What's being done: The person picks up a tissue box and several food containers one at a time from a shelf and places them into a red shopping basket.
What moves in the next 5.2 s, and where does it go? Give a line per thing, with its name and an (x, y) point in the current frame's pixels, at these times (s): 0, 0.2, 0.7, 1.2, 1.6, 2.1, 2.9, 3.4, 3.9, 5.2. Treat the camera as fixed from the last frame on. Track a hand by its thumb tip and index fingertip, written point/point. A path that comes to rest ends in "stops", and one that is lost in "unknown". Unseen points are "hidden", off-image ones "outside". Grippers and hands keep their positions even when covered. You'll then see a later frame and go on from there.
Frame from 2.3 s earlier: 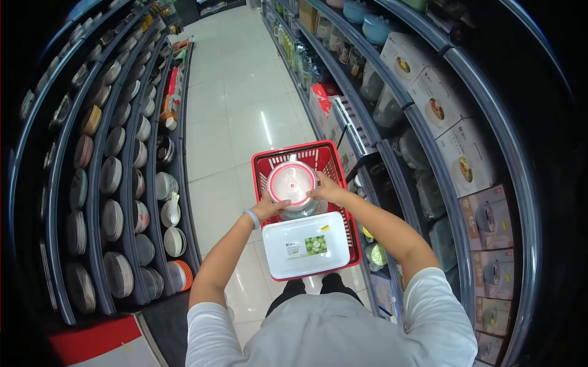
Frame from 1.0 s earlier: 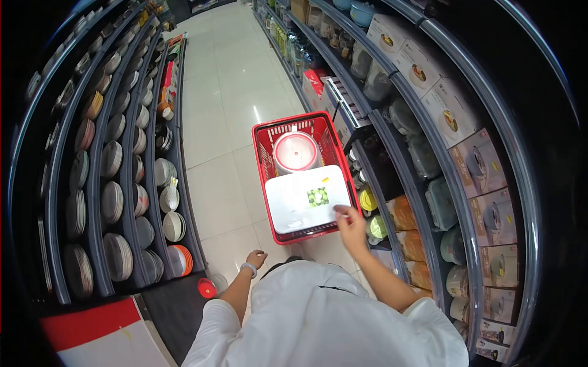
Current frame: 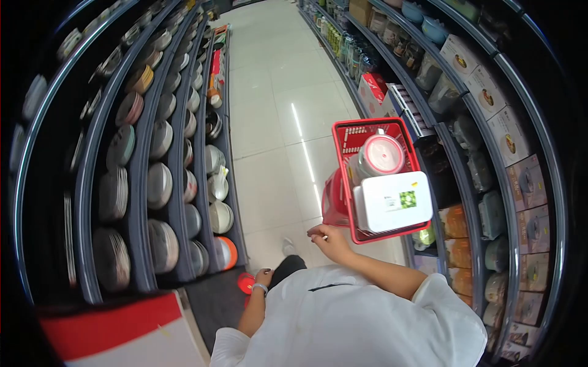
white handled bowl with pink lid: (382, 155) (382, 155) (382, 155) (382, 155) (382, 155) (382, 155) (383, 158) (385, 155) (385, 158) (524, 83)
left hand: (273, 269)/(269, 269) (239, 253)/(237, 254) (243, 201)/(242, 201) (240, 144)/(238, 146) (274, 92)/(272, 94) (341, 74)/(342, 76) (376, 132)/(384, 138) (398, 135)/(398, 144) (398, 139)/(404, 147) (501, 39)/(513, 51)
right hand: (314, 236)/(311, 232) (268, 217)/(266, 213) (277, 162)/(277, 161) (289, 92)/(288, 93) (319, 75)/(320, 75) (342, 95)/(345, 97) (373, 166)/(370, 173) (370, 149)/(365, 157) (381, 156)/(379, 170) (509, 49)/(521, 68)

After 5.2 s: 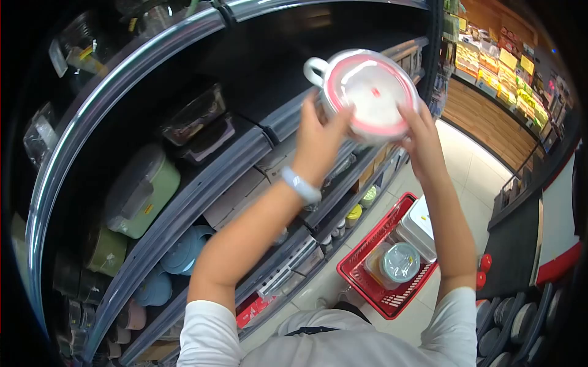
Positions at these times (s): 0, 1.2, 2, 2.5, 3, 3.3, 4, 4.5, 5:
white handled bowl with pink lid: (370, 95) (274, 82) stops
round glass container with teal lid: (401, 262) (401, 262) (401, 262) (401, 262) (401, 262) (396, 263) (399, 278) (463, 226) (488, 164)
left hand: (348, 108)/(328, 93) (253, 75)/(253, 75) (276, 76)/(274, 78) (317, 290)/(316, 285) (364, 299)/(363, 292) (387, 269)/(380, 265) (401, 285)/(394, 280) (475, 229)/(465, 222) (498, 162)/(488, 160)
right hand: (405, 105)/(401, 95) (285, 62)/(297, 72) (323, 54)/(329, 51) (371, 300)/(375, 292) (404, 290)/(410, 284) (416, 266)/(421, 265) (426, 278)/(425, 277) (491, 224)/(486, 209) (506, 162)/(499, 150)

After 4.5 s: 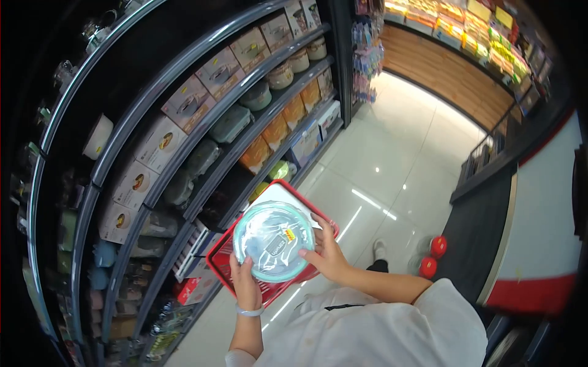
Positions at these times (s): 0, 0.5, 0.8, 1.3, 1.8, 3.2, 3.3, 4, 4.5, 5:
round glass container with teal lid: (274, 241) (363, 133) (316, 99) (176, 39) (126, 87) (123, 97) stops
round glass container with teal lid: (259, 257) (259, 257) (259, 257) (259, 257) (259, 257) (259, 257) (259, 257) (259, 257) (263, 260) (228, 268)
left hand: (249, 258)/(243, 244) (348, 142)/(336, 139) (320, 114)/(297, 112) (174, 31)/(165, 44) (112, 83)/(113, 94) (115, 104)/(114, 109) (111, 112)/(110, 117) (259, 279)/(264, 278) (265, 269)/(268, 269) (236, 280)/(238, 283)
right hand: (302, 251)/(311, 221) (391, 134)/(384, 114) (344, 89)/(334, 77) (200, 14)/(195, 15) (133, 60)/(138, 67) (132, 83)/(125, 77) (130, 81)/(118, 71) (237, 233)/(236, 234) (259, 249)/(259, 246) (222, 254)/(215, 256)

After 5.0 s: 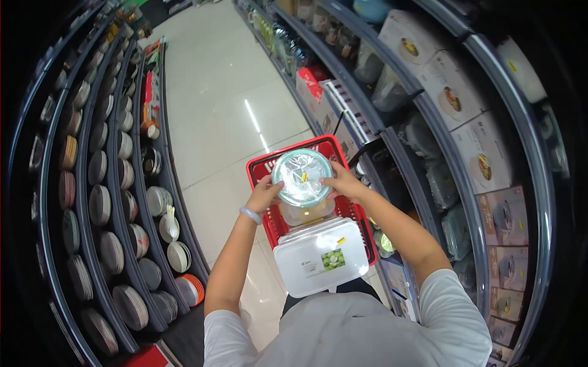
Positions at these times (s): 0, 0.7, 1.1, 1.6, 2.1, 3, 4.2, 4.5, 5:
round glass container with teal lid: (302, 177) (555, 146) hidden hidden hidden hidden hidden hidden hidden
rectangular container with yellow clips: (306, 212) (306, 212) (306, 212) (306, 212) (306, 212) (306, 212) (305, 204) (304, 200) (308, 172)
left hand: (283, 182)/(281, 179) (556, 141)/(520, 83) unknown
right hand: (321, 180)/(325, 164) (570, 179)/(557, 157) unknown

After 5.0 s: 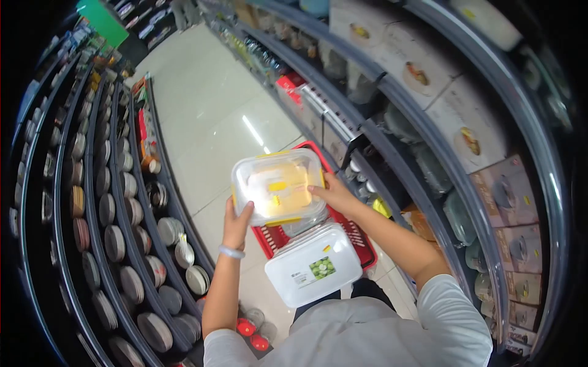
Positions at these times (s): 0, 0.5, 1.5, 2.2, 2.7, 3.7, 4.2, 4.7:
rectangular container with yellow clips: (278, 187) (489, 212) hidden hidden hidden hidden (574, 173) (574, 173)
left hand: (250, 204)/(240, 193) (434, 235)/(417, 180) unknown
right hand: (308, 189)/(309, 179) (520, 255)/(530, 199) unknown

